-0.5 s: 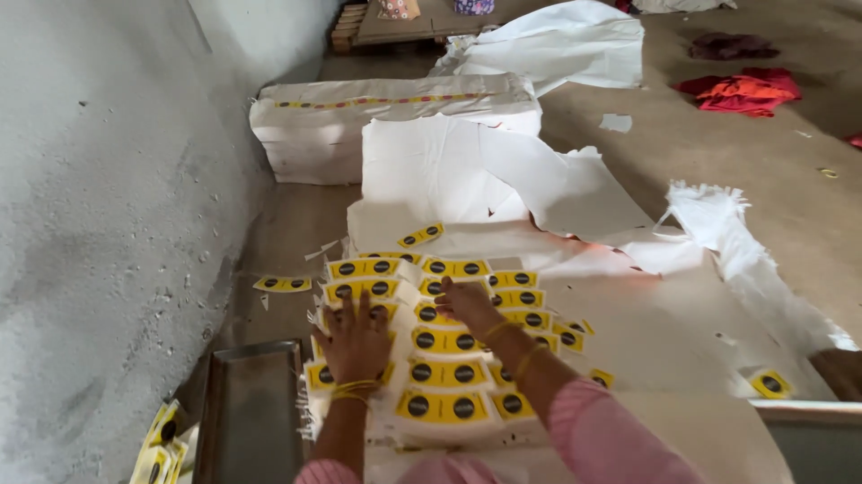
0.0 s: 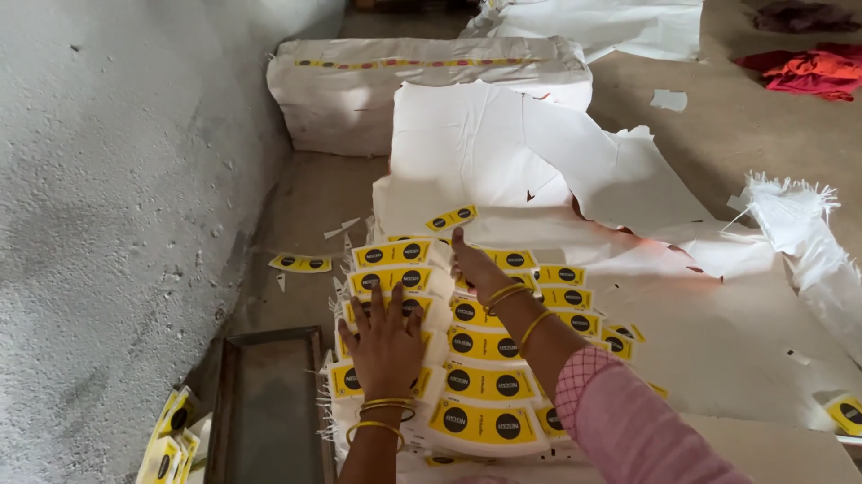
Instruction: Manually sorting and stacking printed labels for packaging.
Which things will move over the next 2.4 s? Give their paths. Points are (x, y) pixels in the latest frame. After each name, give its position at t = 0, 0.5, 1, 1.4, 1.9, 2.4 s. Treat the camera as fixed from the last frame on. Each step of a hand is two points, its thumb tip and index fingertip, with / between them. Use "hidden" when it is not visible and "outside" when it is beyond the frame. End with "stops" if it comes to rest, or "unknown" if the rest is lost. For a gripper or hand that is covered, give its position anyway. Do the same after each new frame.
right hand: (457, 228)/(451, 261) (421, 201)/(430, 223) (397, 257)/(419, 237) (402, 254)/(411, 241) (391, 263)/(420, 247) (404, 268)/(413, 270)

